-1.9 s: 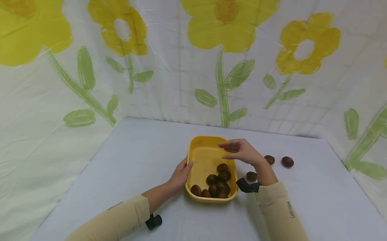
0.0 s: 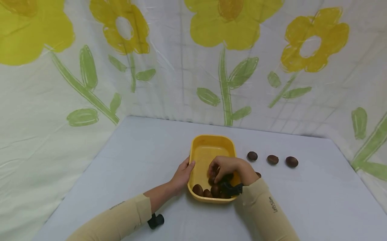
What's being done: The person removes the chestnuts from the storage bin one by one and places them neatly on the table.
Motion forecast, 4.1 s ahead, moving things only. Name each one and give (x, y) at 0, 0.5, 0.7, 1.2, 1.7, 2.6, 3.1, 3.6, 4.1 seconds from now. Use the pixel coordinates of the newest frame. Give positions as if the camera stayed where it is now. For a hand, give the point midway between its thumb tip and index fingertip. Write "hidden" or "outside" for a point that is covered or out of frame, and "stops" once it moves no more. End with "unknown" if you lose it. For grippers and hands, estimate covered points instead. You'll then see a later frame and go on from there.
brown chestnut: (213, 180) (211, 177) (210, 171) (233, 159) (266, 166) (278, 180) stops
right hand: (209, 181) (208, 177) (206, 171) (232, 158) (265, 166) (276, 178) (273, 178) (273, 170) (250, 155)

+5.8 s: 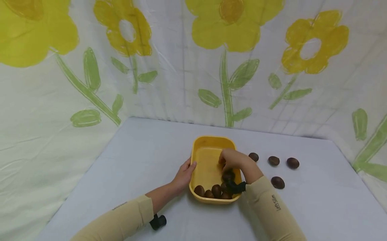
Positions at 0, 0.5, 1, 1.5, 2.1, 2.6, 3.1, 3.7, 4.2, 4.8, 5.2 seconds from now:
brown chestnut: (227, 169) (226, 166) (224, 163) (245, 157) (271, 164) (300, 176) (300, 186) stops
right hand: (221, 171) (225, 172) (219, 164) (240, 156) (268, 163) (297, 174) (295, 184) (294, 183) (296, 181) (301, 169) (288, 159)

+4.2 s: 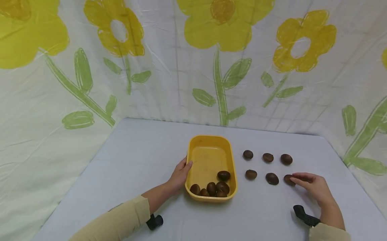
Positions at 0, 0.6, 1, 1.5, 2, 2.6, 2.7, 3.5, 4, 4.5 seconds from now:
brown chestnut: (224, 175) (224, 175) (224, 175) (224, 175) (224, 175) (224, 175) (224, 175) (223, 174) (218, 169) (231, 169)
right hand: (290, 177) (294, 165) (281, 156) (248, 147) (226, 146) (206, 156) (207, 161) (221, 179) (213, 172) (227, 169)

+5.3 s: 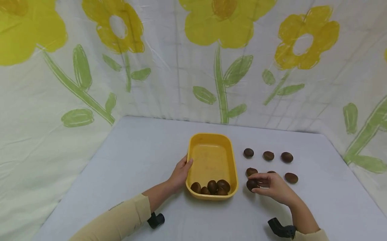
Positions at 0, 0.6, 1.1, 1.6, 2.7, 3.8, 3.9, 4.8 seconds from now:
brown chestnut: (253, 185) (255, 193) (255, 194) (255, 195) (256, 185) stops
right hand: (248, 185) (249, 193) (249, 194) (249, 194) (236, 169) (190, 166) (189, 166) (190, 190)

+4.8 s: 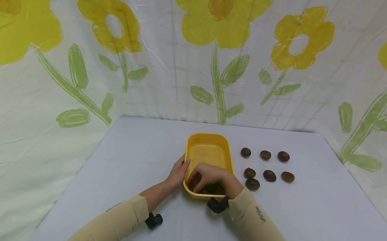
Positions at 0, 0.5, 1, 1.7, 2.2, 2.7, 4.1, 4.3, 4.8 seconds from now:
brown chestnut: (193, 185) (194, 185) (202, 172) (248, 172) (272, 185) (275, 194) stops
right hand: (187, 190) (189, 187) (198, 173) (244, 173) (269, 186) (271, 193) (273, 182) (272, 174) (252, 158)

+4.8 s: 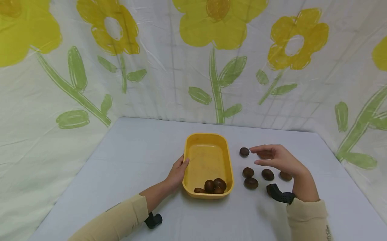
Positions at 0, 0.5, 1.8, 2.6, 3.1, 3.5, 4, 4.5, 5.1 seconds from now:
brown chestnut: (209, 186) (209, 186) (209, 186) (207, 188) (206, 182) (222, 169) (255, 167) (285, 176) (292, 194)
right hand: (250, 157) (228, 152) (202, 181) (203, 190) (202, 182) (220, 168) (255, 166) (284, 176) (293, 192)

